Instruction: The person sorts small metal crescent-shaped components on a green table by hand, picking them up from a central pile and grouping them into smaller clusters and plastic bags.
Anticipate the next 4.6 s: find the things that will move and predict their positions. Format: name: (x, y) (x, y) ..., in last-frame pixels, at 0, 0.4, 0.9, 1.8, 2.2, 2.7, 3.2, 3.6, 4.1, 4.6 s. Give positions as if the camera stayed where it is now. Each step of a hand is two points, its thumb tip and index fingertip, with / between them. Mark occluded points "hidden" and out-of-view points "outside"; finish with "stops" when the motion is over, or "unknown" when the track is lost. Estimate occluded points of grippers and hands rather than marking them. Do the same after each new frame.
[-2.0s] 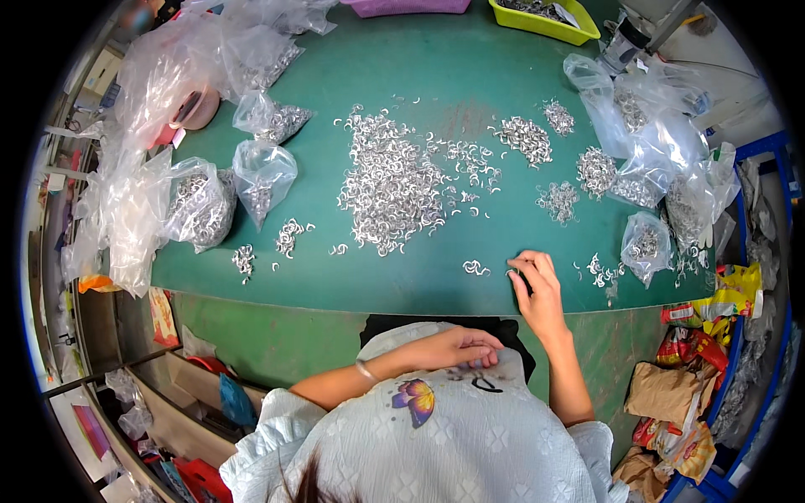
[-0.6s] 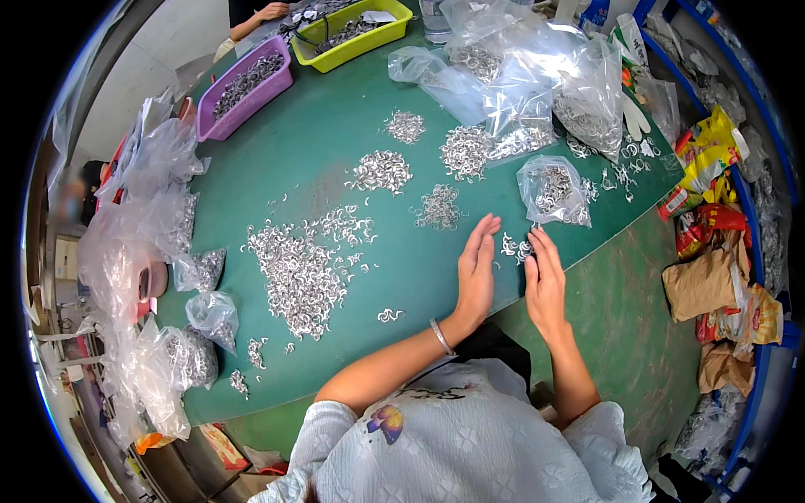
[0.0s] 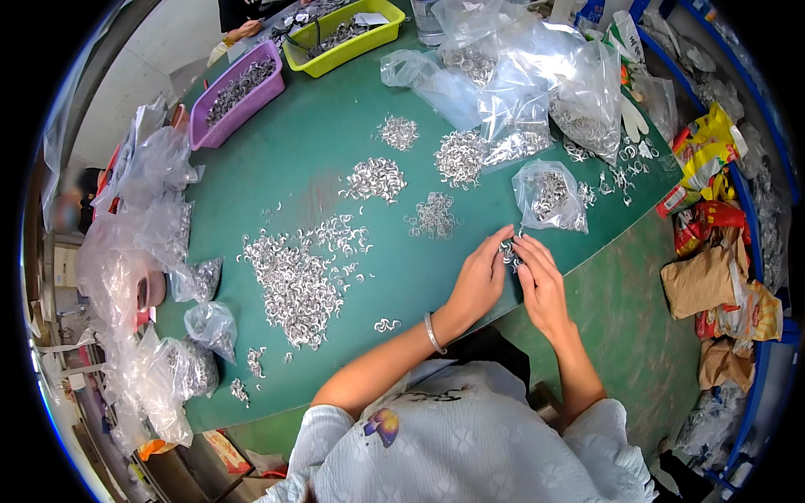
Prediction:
few loose metal crescents: (386, 326) (386, 326) (386, 326) (375, 332) (373, 330) (375, 336) (362, 343) hidden hidden hidden
left hand: (499, 254)/(508, 223) (496, 250)/(512, 220) (443, 385)/(455, 374) (376, 337)/(366, 319) (384, 341)/(371, 327) (378, 338)/(367, 321) (365, 349)/(358, 334) (369, 348)/(362, 335) (387, 345)/(383, 339) (389, 344)/(386, 331)
right hand: (519, 264)/(518, 243) (524, 257)/(520, 237) (475, 298)/(468, 279) (404, 325)/(398, 313) (398, 331)/(393, 321) (405, 336)/(399, 325) (394, 346)/(378, 330) (418, 359)/(399, 339) (433, 353)/(420, 333) (417, 348)/(408, 336)

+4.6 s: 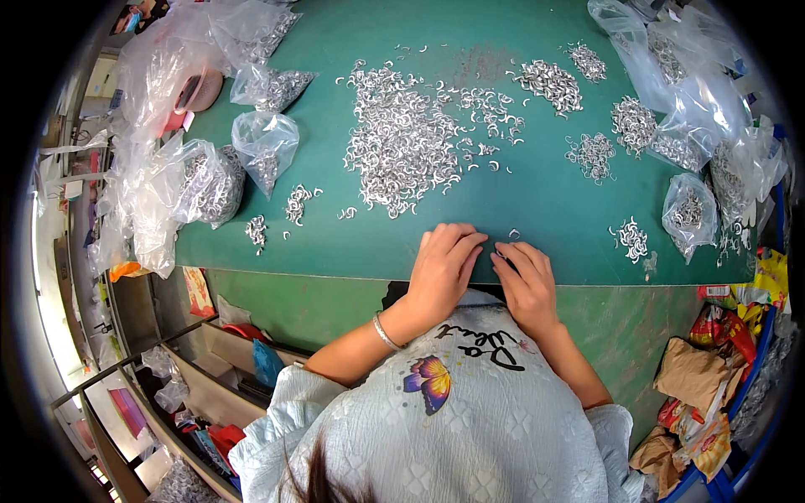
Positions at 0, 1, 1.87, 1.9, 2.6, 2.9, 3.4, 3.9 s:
large pile of metal crescents: (399, 143) (399, 143) (395, 131) (396, 131) (411, 131) (400, 127) stops
left hand: (476, 253)/(485, 237) (418, 247)/(416, 236) (352, 203)/(337, 185) (362, 204)/(349, 182) (390, 178)/(394, 164) (388, 169)/(394, 149) (411, 175)/(403, 164) (383, 169)/(384, 160)
right hand: (498, 273)/(498, 255) (519, 256)/(516, 245) (413, 207)/(400, 174) (412, 212)/(397, 178) (496, 172)/(493, 160) (474, 167)/(469, 158) (448, 175)/(445, 167) (427, 164)/(421, 152)

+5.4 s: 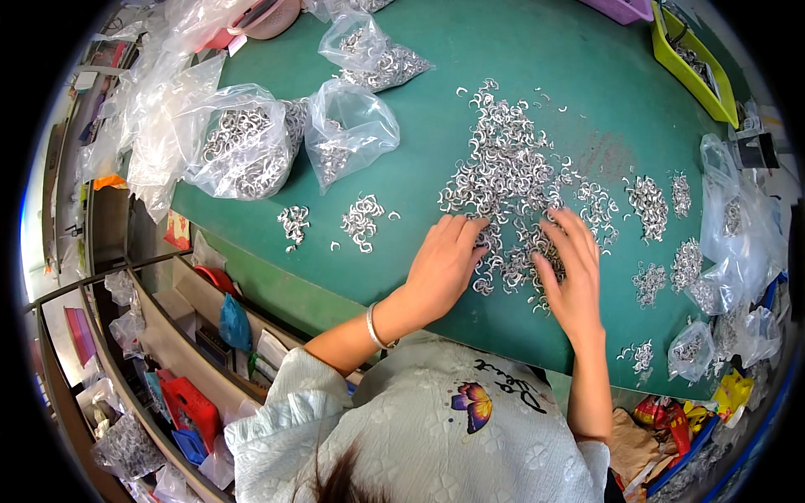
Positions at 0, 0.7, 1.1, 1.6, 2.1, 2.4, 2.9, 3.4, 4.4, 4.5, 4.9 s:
large pile of metal crescents: (511, 186) (506, 183) (505, 181) (510, 183) (512, 182) (513, 188) (516, 201) (519, 207) stops
left hand: (482, 252)/(486, 222) (463, 223)/(470, 223) (450, 223)/(472, 218) (462, 235)/(481, 215) (455, 228)/(494, 206) (461, 223)/(493, 196) (452, 271)/(496, 252) (482, 256)/(513, 246) (521, 249)/(531, 226) (524, 255)/(535, 229) (524, 272)/(541, 252)
right hand: (534, 259)/(540, 227) (516, 254)/(522, 216) (510, 280)/(512, 246) (516, 271)/(517, 243) (515, 282)/(509, 253) (506, 216)/(511, 167) (544, 300)/(544, 272) (545, 300)/(552, 276) (563, 249)/(569, 237) (552, 243)/(559, 230) (560, 264)/(561, 257)

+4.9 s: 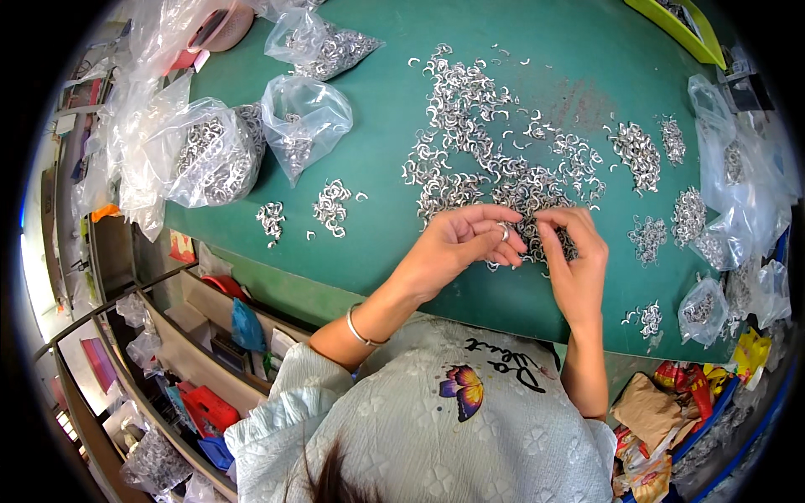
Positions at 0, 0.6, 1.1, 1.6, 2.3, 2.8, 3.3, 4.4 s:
large pile of metal crescents: (488, 166) (488, 166) (488, 166) (488, 166) (488, 166) (488, 166) (488, 166) (503, 150)
left hand: (501, 238)/(519, 214) (489, 264)/(518, 221) (509, 261)/(520, 225) (491, 272)/(498, 252) (294, 220)/(285, 210) outside outside (502, 212)/(510, 169)
right hand: (541, 225)/(542, 218) (499, 256)/(508, 238) (527, 260)/(535, 242) (527, 278)/(516, 265) (517, 281)/(507, 274) (559, 276)/(558, 266) (547, 325)/(546, 321) (527, 256)/(542, 218)

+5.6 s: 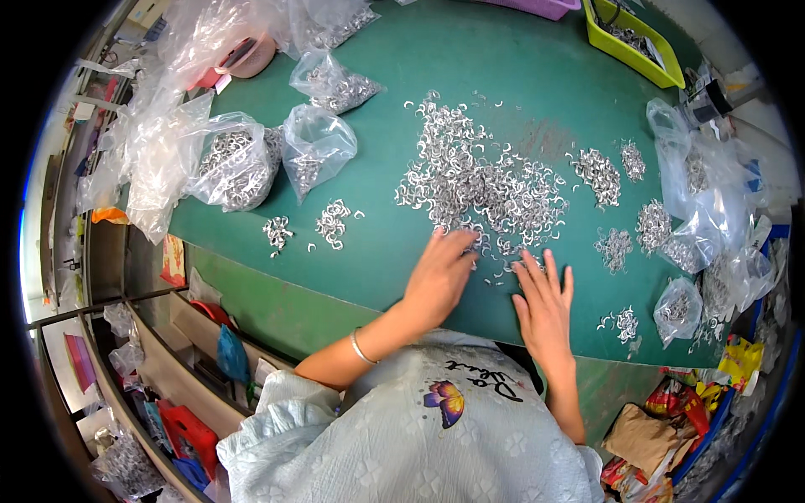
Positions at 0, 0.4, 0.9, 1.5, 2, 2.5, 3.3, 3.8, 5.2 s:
left hand: (469, 272)/(477, 257) (477, 279)/(490, 259) (473, 284)/(483, 268) (482, 277)/(492, 264) (497, 275)/(502, 265) (485, 302)/(489, 297) (490, 308)/(501, 293) (493, 290)/(505, 276) (524, 306)/(537, 292)
right hand: (516, 297)/(522, 266) (524, 308)/(539, 277) (506, 318)/(519, 279) (504, 317)/(521, 277) (512, 319)/(529, 282) (519, 277)/(528, 276) (522, 312)/(530, 306) (502, 316)/(508, 309) (544, 278)/(546, 262)

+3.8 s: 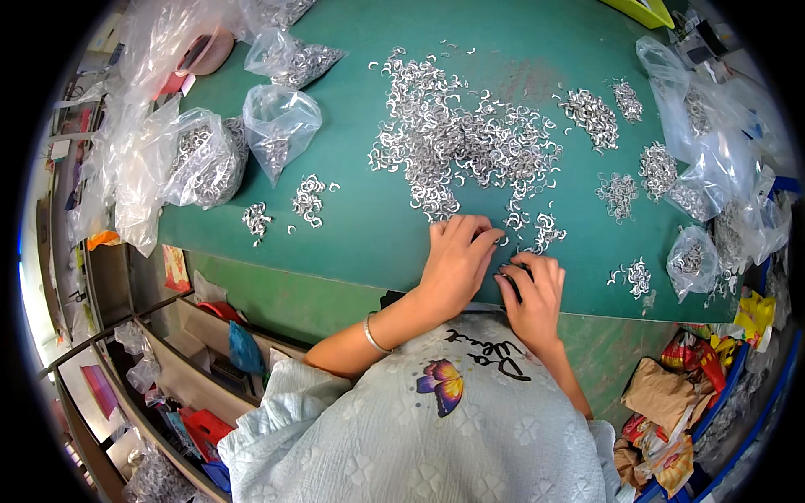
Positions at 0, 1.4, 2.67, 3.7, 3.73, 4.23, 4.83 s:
left hand: (489, 251)/(500, 234) (526, 265)/(537, 249) (513, 260)/(530, 242) (497, 266)/(509, 251) (498, 264)/(510, 250) (502, 253)/(508, 240) (488, 222)/(497, 207)
right hand: (502, 278)/(508, 270) (544, 232)/(544, 215) (606, 277)/(610, 275) (569, 273)/(583, 261) (565, 273)/(578, 261) (534, 241)/(544, 231) (559, 251)/(567, 249)

